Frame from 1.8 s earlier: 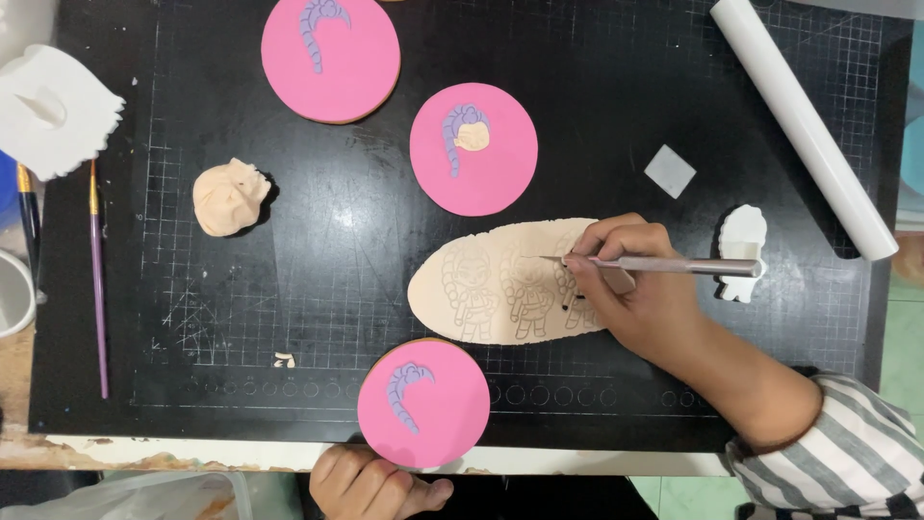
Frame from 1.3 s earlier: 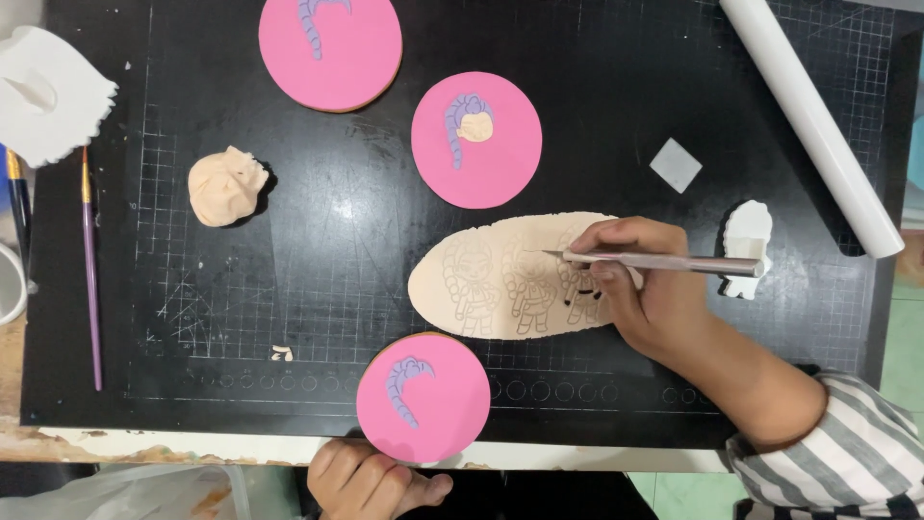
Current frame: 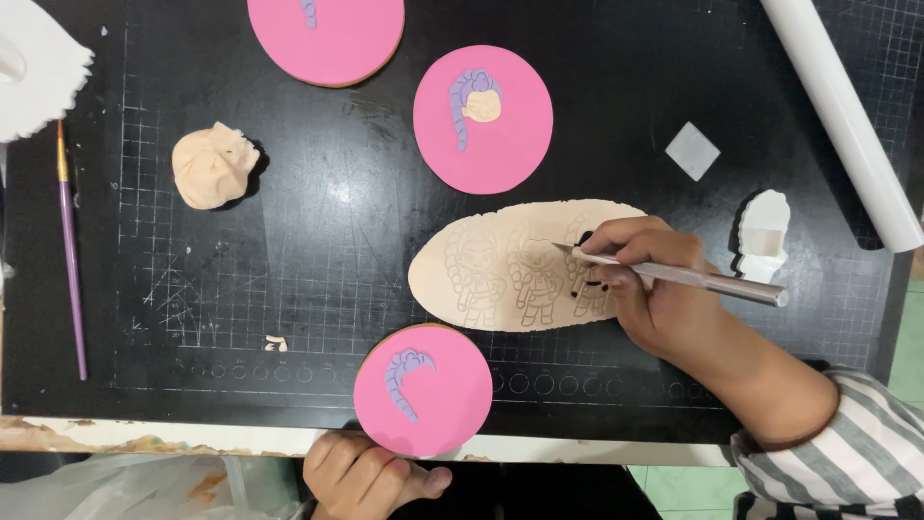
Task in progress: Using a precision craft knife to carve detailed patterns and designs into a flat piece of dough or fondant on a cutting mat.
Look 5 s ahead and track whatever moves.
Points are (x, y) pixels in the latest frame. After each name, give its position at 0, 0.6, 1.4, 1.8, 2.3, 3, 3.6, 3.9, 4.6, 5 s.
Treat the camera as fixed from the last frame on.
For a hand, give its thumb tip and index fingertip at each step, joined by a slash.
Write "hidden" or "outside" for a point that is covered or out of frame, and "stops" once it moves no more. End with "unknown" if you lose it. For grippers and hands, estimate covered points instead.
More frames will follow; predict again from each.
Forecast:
silver craft knife: (668, 273) (668, 278) (667, 276) (668, 275) (670, 275) (672, 281) (671, 287) (667, 289) (659, 287) (657, 289)
right hand: (613, 265)/(631, 252) (603, 270)/(615, 262) (608, 267)/(630, 204) (597, 263)/(629, 205) (598, 272)/(621, 211) (582, 275)/(587, 252) (582, 268)/(581, 269) (594, 282)/(616, 259) (609, 286)/(606, 253) (605, 283)/(632, 270)

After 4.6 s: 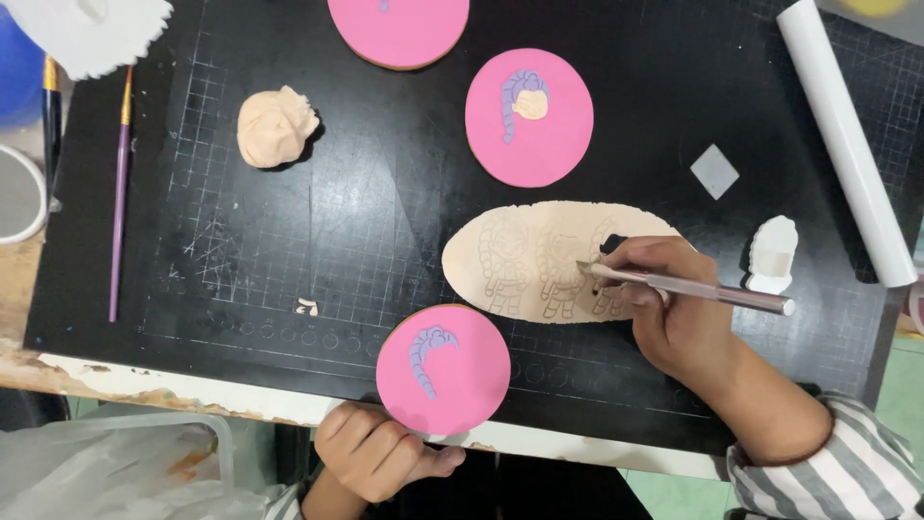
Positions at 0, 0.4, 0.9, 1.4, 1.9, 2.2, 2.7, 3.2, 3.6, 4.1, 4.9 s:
silver craft knife: (684, 287) (683, 288) (682, 290) (679, 291) (675, 298) (672, 298) (667, 299) (672, 289) (668, 303) stops
right hand: (637, 282)/(635, 253) (633, 280)/(661, 269) (633, 285)/(661, 271) (629, 288)/(659, 273) (620, 292)/(646, 274) (615, 290)/(644, 276) (608, 293)/(642, 280) (611, 279)/(625, 266) (601, 287)/(628, 279) (600, 288)/(627, 278) (594, 282)/(623, 276)

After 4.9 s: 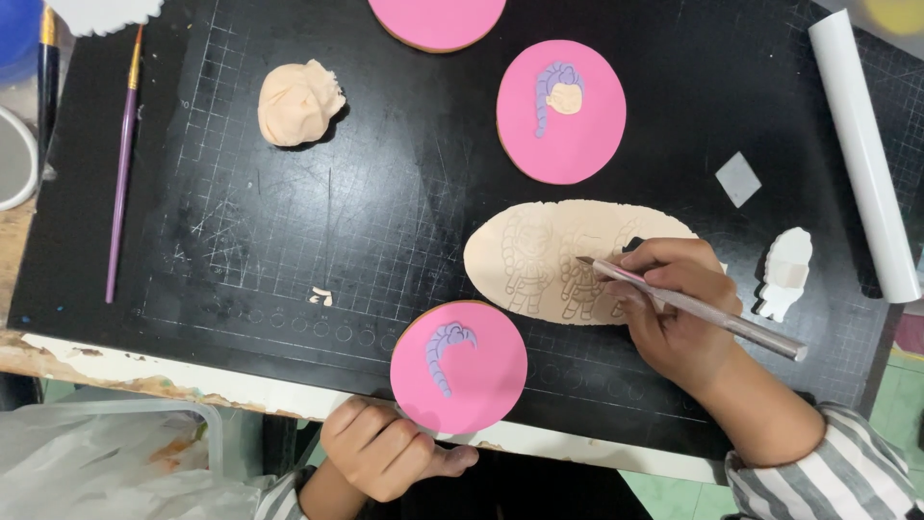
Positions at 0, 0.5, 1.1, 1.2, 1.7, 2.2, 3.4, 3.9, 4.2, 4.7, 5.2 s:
silver craft knife: (692, 305) (692, 300) (695, 292) (695, 292) (686, 296) (686, 252) (653, 226) (663, 198) (664, 193) (669, 185) (685, 199)
right hand: (619, 285)/(651, 281) (621, 279)/(652, 274) (625, 276)/(651, 263) (624, 276)/(650, 262) (620, 281)/(654, 269) (616, 262)/(639, 237) (624, 247)/(613, 214) (625, 229)/(631, 194) (626, 229)/(632, 191) (628, 222)/(641, 183) (629, 232)/(657, 206)

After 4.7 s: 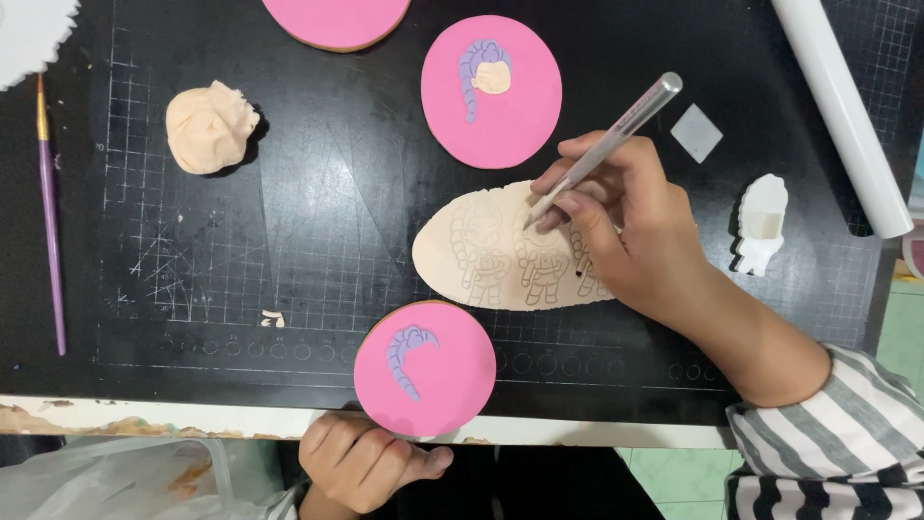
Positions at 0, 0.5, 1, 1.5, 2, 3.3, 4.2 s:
silver craft knife: (601, 152) (618, 164) (631, 184) (632, 185) (635, 194) (629, 175) (635, 165)
right hand: (566, 196)/(571, 154) (568, 206)/(589, 176) (573, 212)/(606, 183) (572, 211)/(601, 186) (575, 221)/(606, 187) (584, 206)/(607, 121) (584, 200)/(607, 127)

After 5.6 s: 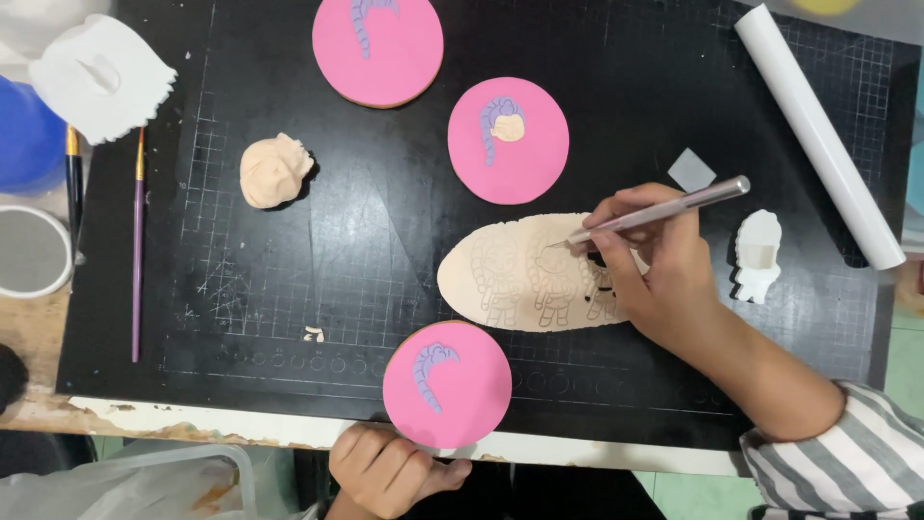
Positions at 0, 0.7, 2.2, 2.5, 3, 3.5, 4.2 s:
silver craft knife: (648, 214) (678, 197) (663, 202) (663, 200) stops
right hand: (603, 236)/(623, 206) (638, 214)/(657, 179) (621, 224)/(640, 176) (624, 220)/(642, 175) (624, 220)/(641, 172) (619, 219)/(640, 170) (625, 212)/(647, 166)

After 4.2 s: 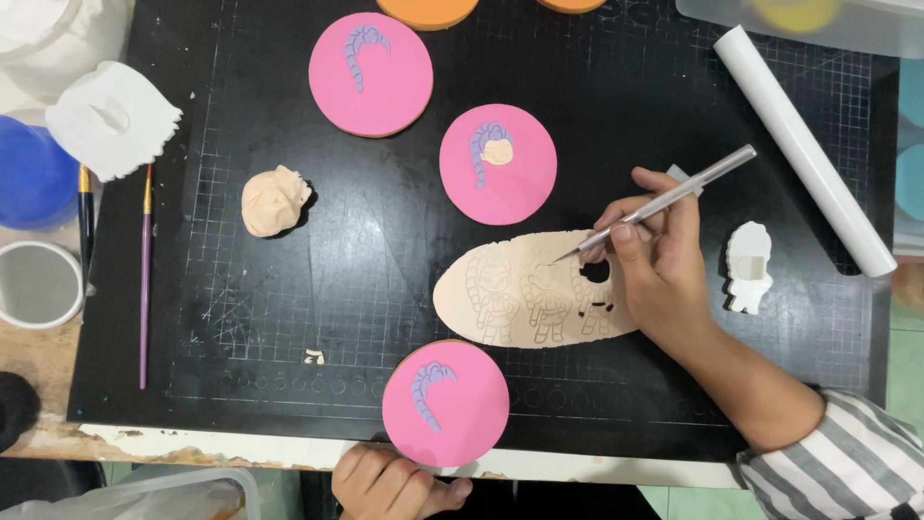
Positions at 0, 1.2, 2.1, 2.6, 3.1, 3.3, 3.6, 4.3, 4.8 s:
silver craft knife: (653, 207) (617, 183) (599, 183) (599, 185) (598, 182) (600, 183) (601, 190) (595, 196) (612, 207)
small peach fondant face piece: (546, 276) (546, 276) (546, 276) (546, 276) (546, 276) (546, 276) (546, 276) (544, 281) (551, 298)
left hand: (464, 480)/(418, 484) (466, 476)/(416, 487) (469, 482)/(415, 489) (471, 484)/(412, 491) (471, 482)/(412, 490) (476, 484)/(419, 486) outside/(508, 480) (592, 357)/(546, 290) (589, 385)/(564, 321)
right hand: (616, 225)/(635, 180) (597, 206)/(596, 162) (583, 211)/(571, 163) (581, 213)/(571, 164) (579, 211)/(571, 162) (580, 211)/(573, 164) (579, 215)/(578, 179) (572, 221)/(573, 183) (588, 230)/(586, 192)

